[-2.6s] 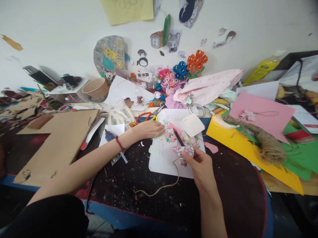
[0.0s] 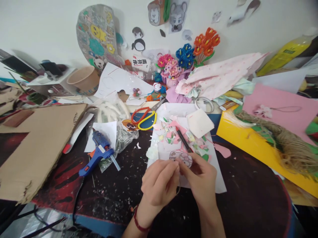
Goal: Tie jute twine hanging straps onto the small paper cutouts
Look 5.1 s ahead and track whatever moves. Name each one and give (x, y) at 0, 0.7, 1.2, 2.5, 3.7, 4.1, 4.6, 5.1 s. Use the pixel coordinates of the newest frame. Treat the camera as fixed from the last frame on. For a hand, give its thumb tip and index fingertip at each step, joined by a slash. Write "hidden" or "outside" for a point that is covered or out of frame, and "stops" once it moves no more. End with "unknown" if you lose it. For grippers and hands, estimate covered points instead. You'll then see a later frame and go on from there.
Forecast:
short piece of jute twine: (178, 189) (178, 188) (178, 187) hidden (180, 188) (177, 182) (181, 165) (183, 166)
left hand: (176, 166)/(180, 165) (174, 165)/(178, 165) (173, 165)/(176, 165) (174, 169)/(180, 167) (175, 168)/(182, 163) (176, 170)/(180, 169) (175, 170)/(179, 168) (176, 173)/(181, 172)
right hand: (175, 160)/(179, 162) (178, 160)/(179, 164) (178, 159)/(179, 162) (179, 159)/(183, 169) (180, 160)/(178, 161) (180, 159)/(180, 162) stops

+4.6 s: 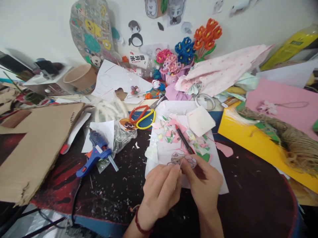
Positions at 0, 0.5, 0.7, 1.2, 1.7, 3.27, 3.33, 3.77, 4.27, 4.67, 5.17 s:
small cartoon paper cutout: (183, 159) (183, 161) (183, 160) (184, 160) (184, 160) (183, 161) (183, 161) (184, 161) (188, 161) (202, 197) hidden
short piece of jute twine: (180, 165) (182, 166) (182, 166) (182, 166) (182, 166) (181, 168) (181, 168) (182, 167) (182, 193) outside hidden
left hand: (174, 171)/(178, 169) (175, 174)/(180, 173) (173, 174)/(179, 173) (171, 173)/(179, 172) (172, 172)/(179, 171) (173, 174)/(179, 173) (172, 173)/(179, 173) (174, 174)/(181, 173) (159, 174)/(163, 174) (150, 160)/(156, 151) unknown
right hand: (180, 159)/(179, 161) (181, 160)/(180, 161) (181, 160)/(181, 162) (181, 160)/(182, 163) (181, 160)/(181, 162) (181, 161)/(181, 162) (181, 161)/(181, 162) (181, 161)/(181, 162) (186, 163)/(184, 160) (201, 193)/(198, 206) unknown

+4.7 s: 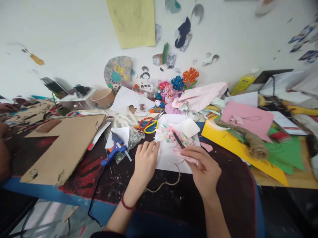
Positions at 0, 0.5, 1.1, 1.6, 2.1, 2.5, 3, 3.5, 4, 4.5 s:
small cartoon paper cutout: (185, 155) (191, 183) (181, 182) (184, 185) (190, 175) (183, 182) (194, 179) (197, 164) (196, 144) (191, 142)
short piece of jute twine: (169, 184) (162, 232) outside (172, 236) (180, 218) (175, 218) (192, 207) (193, 193) (183, 129) (182, 128)
left hand: (156, 149)/(160, 143) (191, 194)/(199, 185) (181, 185)/(182, 182) (178, 179)/(183, 180) (179, 171)/(181, 171) (180, 169)/(182, 170) (178, 159)/(184, 133) (169, 138)/(184, 138) (159, 113)/(167, 120) (164, 114)/(167, 123)
right hand: (185, 157)/(182, 155) (184, 176)/(182, 177) (182, 184)/(175, 182) (181, 190)/(180, 188) (190, 178)/(187, 159) (187, 165)/(188, 164) (201, 169)/(201, 161) (207, 151)/(207, 148) (203, 135)/(204, 135) (197, 131)/(200, 131)

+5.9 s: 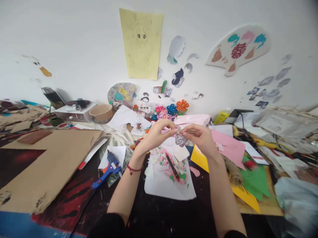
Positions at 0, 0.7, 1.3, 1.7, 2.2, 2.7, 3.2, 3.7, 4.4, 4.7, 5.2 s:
small cartoon paper cutout: (181, 139) (177, 129) (179, 132) (179, 134) (182, 123) (182, 122) (182, 122) (182, 126) (179, 141) (185, 139) (186, 139)
short piece of jute twine: (179, 130) (177, 121) (183, 116) (182, 116) (176, 109) (176, 109) (178, 116) (177, 120) (180, 130) (187, 126) (185, 125)
left hand: (178, 130)/(175, 133) (180, 119)/(178, 122) (184, 120)/(180, 119) (179, 119)/(179, 122) (180, 117)/(177, 117) (178, 116)/(177, 117) (177, 116)/(177, 116) (179, 118)/(177, 118) (184, 128)/(182, 129) (173, 118)/(172, 116) (188, 127)/(188, 118)
right hand: (182, 134)/(183, 133) (177, 125)/(178, 125) (179, 127)/(181, 110) (178, 126)/(182, 107) (179, 128)/(179, 122) (179, 125)/(179, 121) (181, 123)/(180, 120) (180, 128)/(180, 126) (177, 132)/(176, 129) (181, 129)/(183, 128) (185, 127)/(185, 125)

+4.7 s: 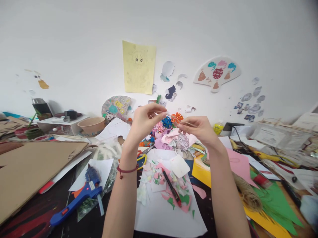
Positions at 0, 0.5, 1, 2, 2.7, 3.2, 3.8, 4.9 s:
small cartoon paper cutout: (183, 139) (183, 138) (181, 133) (185, 135) (184, 136) (187, 136) (181, 128) (169, 144)
short piece of jute twine: (183, 124) (181, 121) (175, 109) (188, 123) (190, 125) (192, 123) (194, 122) (174, 129)
left hand: (168, 114)/(167, 113) (185, 121)/(183, 114) (187, 127)/(182, 125) (194, 134)/(185, 135) (195, 133)/(183, 137) (196, 133)/(184, 139) (173, 112)/(176, 116) (181, 115)/(178, 119)
right hand: (178, 127)/(179, 128) (181, 124)/(180, 124) (180, 119)/(180, 121) (187, 113)/(188, 115) (196, 107)/(196, 111) (202, 106)/(203, 111) (208, 107)/(207, 110) (174, 127)/(172, 120)

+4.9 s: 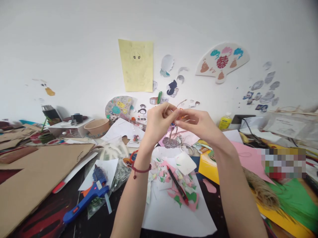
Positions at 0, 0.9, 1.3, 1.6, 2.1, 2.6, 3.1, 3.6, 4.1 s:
small cartoon paper cutout: (170, 142) (161, 136) (170, 121) (170, 120) (171, 121) (172, 121) (180, 116) (182, 117) (184, 111)
short piece of jute twine: (175, 126) (153, 112) (151, 110) (153, 112) (154, 112) (156, 112) (164, 114) (179, 117) (176, 115)
left hand: (181, 111)/(178, 115) (152, 98)/(151, 104) (146, 95)/(144, 101) (150, 97)/(148, 101) (150, 96)/(150, 101) (150, 93)/(152, 98) (152, 111)/(152, 106) (183, 120)/(176, 122) (183, 116)/(179, 124)
right hand: (175, 124)/(173, 117) (163, 142)/(157, 123) (169, 121)/(170, 121) (173, 120)/(170, 121) (172, 122)/(168, 123) (174, 120)/(170, 121) (182, 117)/(176, 118) (186, 116)/(182, 123) (184, 114)/(185, 104)

